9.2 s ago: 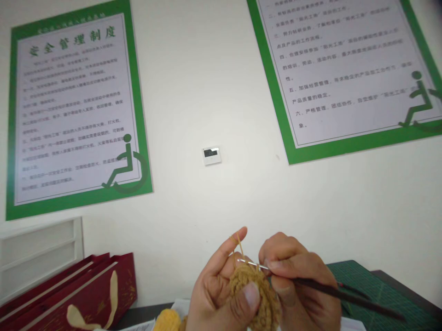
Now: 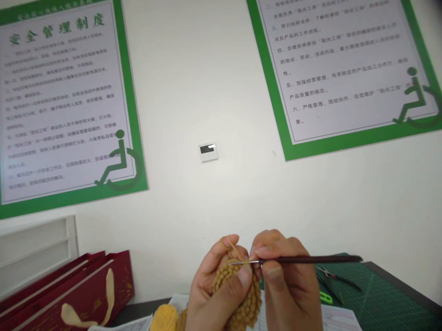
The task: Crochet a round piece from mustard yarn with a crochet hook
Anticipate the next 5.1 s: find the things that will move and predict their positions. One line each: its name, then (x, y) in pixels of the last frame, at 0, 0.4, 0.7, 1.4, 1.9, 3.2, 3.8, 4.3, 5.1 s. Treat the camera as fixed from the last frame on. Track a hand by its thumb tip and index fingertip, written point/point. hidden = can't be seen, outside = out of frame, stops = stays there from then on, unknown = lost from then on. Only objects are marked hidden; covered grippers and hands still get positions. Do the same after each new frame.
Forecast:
crochet hook with maroon handle: (297, 260) (285, 242) (291, 243) (280, 244) (285, 250) (280, 228) (300, 262) (262, 267) (255, 270)
round mustard crochet piece: (238, 293) (240, 300) (243, 303) (242, 303) (261, 293) (272, 268) (299, 297) (264, 299) (257, 301)
left hand: (253, 270)/(235, 238) (254, 284)/(245, 237) (258, 296)/(252, 242) (259, 292)/(254, 258) (271, 298)/(242, 238) (264, 250)/(258, 232) (286, 267)/(287, 264) (250, 277)/(252, 274) (244, 281)/(246, 278)
right hand: (273, 266)/(264, 264) (287, 242)/(270, 255) (294, 245)/(275, 258) (277, 233)/(268, 260) (271, 254)/(263, 259) (263, 230)/(266, 239) (286, 266)/(281, 264) (280, 288)/(276, 287) (274, 317)/(261, 300)

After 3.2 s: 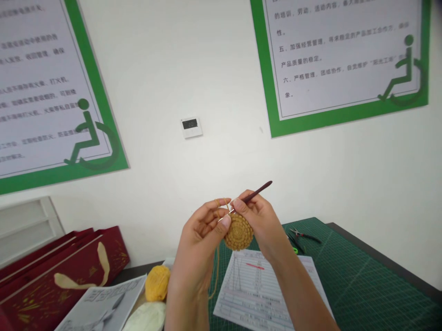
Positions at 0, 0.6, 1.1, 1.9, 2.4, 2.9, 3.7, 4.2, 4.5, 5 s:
crochet hook with maroon handle: (249, 198) (271, 226) (241, 233) (235, 235) (234, 235) (236, 236) (237, 236) (238, 237) (248, 245) (259, 255)
round mustard crochet piece: (238, 231) (267, 252) (241, 256) (235, 258) (236, 258) (236, 259) (236, 260) (236, 261) (241, 268) (245, 270)
left hand: (232, 216)/(229, 202) (259, 231)/(260, 228) (230, 241)/(232, 238) (225, 244)/(227, 242) stops
right hand: (233, 200)/(237, 208) (260, 230)/(256, 229) (254, 247)/(252, 246) (247, 268)/(238, 257) (249, 268)/(241, 257) (248, 269)/(240, 259) (249, 269)/(241, 258) (248, 264)/(243, 256) (246, 257)/(244, 254) (248, 255)/(247, 254)

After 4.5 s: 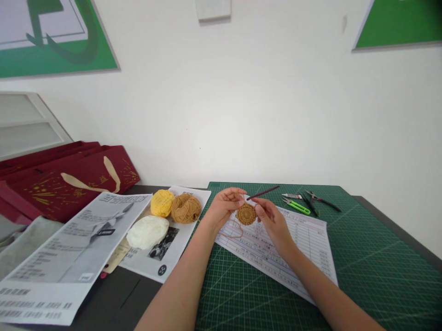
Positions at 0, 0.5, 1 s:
crochet hook with maroon handle: (260, 194) (273, 207) (283, 204)
round mustard crochet piece: (247, 214) (251, 217) (261, 214)
left hand: (242, 194)/(245, 192) (251, 200)/(254, 197) (259, 195)/(262, 187)
right hand: (256, 205)/(252, 202) (258, 204)/(256, 202) (266, 199)/(263, 195)

